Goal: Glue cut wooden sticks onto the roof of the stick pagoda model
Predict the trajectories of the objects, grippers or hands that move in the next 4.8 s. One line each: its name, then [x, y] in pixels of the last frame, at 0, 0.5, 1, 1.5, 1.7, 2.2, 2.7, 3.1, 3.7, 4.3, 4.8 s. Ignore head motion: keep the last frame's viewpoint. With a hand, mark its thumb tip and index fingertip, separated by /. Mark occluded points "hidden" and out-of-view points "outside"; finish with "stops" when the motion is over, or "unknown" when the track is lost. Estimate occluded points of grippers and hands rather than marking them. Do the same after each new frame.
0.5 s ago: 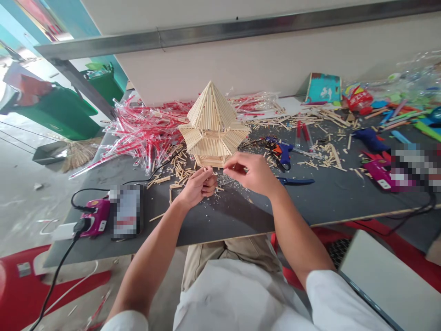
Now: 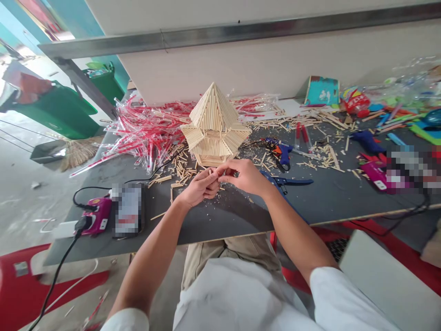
short cut wooden stick: [214, 171] [215, 172] [234, 148] [227, 128] [225, 128] stops
left hand: [219, 173]/[215, 180] [218, 173]/[214, 179] [221, 173]/[222, 172] [222, 173]/[220, 173] [221, 173]/[218, 173] [222, 173]/[219, 174] stops
right hand: [220, 180]/[216, 175] [217, 179]/[216, 174] [234, 152]/[235, 146] [228, 132]/[227, 127] [227, 131]/[225, 126] [228, 133]/[226, 123] [229, 131]/[225, 126] [228, 129]/[223, 125] [229, 131]/[224, 128] [221, 122]/[229, 117] [218, 122]/[229, 118]

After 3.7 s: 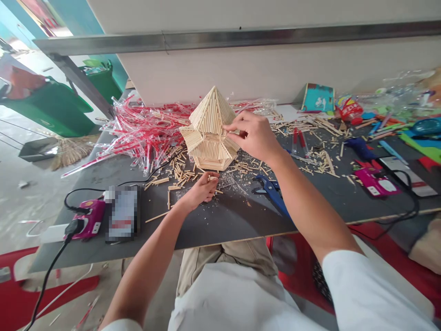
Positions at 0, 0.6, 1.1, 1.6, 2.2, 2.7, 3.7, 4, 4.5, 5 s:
left hand: [222, 177]/[219, 178] [222, 177]/[219, 179] [223, 178]/[220, 180] [225, 179]/[222, 181] [224, 180]/[223, 183] stops
right hand: [229, 134]/[224, 132] [221, 126]/[229, 121] [218, 126]/[229, 122] [219, 126]/[226, 124] [222, 127]/[228, 125] [224, 121]/[232, 121] [229, 135]/[229, 137] [230, 134]/[234, 133] [227, 137]/[230, 134] [226, 138]/[227, 127]

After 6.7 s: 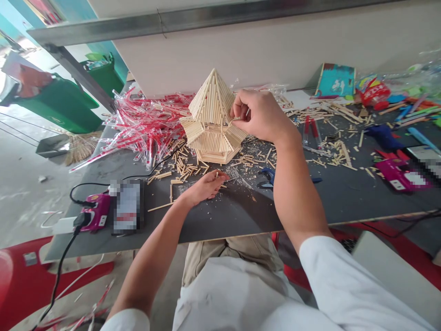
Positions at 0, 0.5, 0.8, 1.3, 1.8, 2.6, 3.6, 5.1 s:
right hand: [237, 123]/[239, 119] [238, 121]/[240, 120] [236, 122]/[239, 118] [235, 124]/[238, 119] [231, 126]/[238, 120] [230, 121]/[234, 113] [229, 109]/[231, 109] [228, 126]/[225, 111]

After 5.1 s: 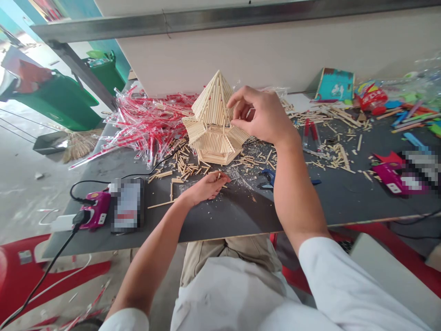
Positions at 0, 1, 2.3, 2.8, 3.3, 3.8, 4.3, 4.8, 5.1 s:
right hand: [231, 126]/[229, 111] [221, 110]/[232, 111] [222, 113]/[227, 112] [221, 115]/[226, 109] [224, 112]/[230, 111] [242, 123]/[246, 126] [232, 116]/[236, 117] [234, 117]/[228, 114] [232, 130]/[226, 118]

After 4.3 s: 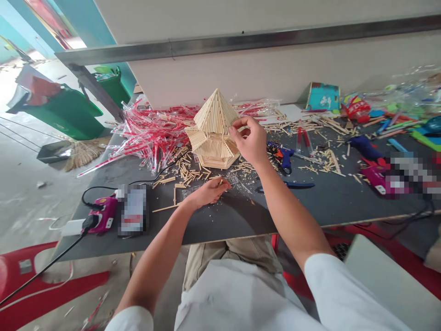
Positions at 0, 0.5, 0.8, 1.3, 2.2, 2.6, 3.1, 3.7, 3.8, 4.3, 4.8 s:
wooden stick pagoda model: [216, 132] [216, 132] [216, 132] [216, 132] [216, 132] [216, 132] [218, 130] [218, 130] [218, 129] [218, 127] [217, 123]
left hand: [231, 184]/[230, 188] [232, 185]/[230, 189] [231, 185]/[230, 189] [222, 171]/[226, 182] [214, 165]/[213, 168] [212, 169]/[213, 171] [206, 168]/[210, 167] [214, 174]/[217, 173] [212, 175]/[216, 172] [214, 176]/[217, 173] [218, 174]/[224, 166]
right hand: [230, 127]/[233, 127] [232, 128]/[227, 125] [231, 139]/[225, 129] [245, 139]/[244, 134] [259, 131]/[256, 138] [264, 132]/[254, 139] [238, 155]/[239, 150] [232, 170]/[232, 171] [230, 175]/[223, 172] [230, 165]/[222, 163] [231, 153]/[224, 147]

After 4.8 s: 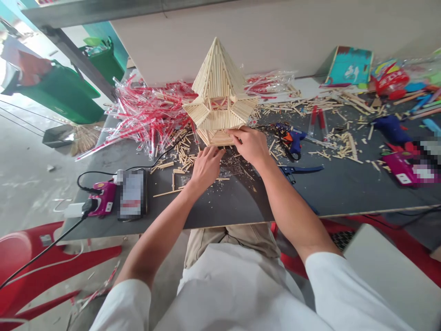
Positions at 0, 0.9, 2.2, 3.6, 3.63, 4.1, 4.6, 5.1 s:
left hand: [219, 159]/[225, 151] [221, 153]/[224, 153] [213, 117]/[204, 121] [208, 116]/[198, 121] [208, 116]/[198, 121] [209, 114]/[201, 120] stops
right hand: [234, 136]/[226, 129] [237, 139]/[231, 136] [226, 112]/[236, 113] [215, 95]/[229, 109] [215, 94]/[229, 108] [213, 92]/[229, 108] [210, 100]/[230, 106] [208, 95]/[228, 106]

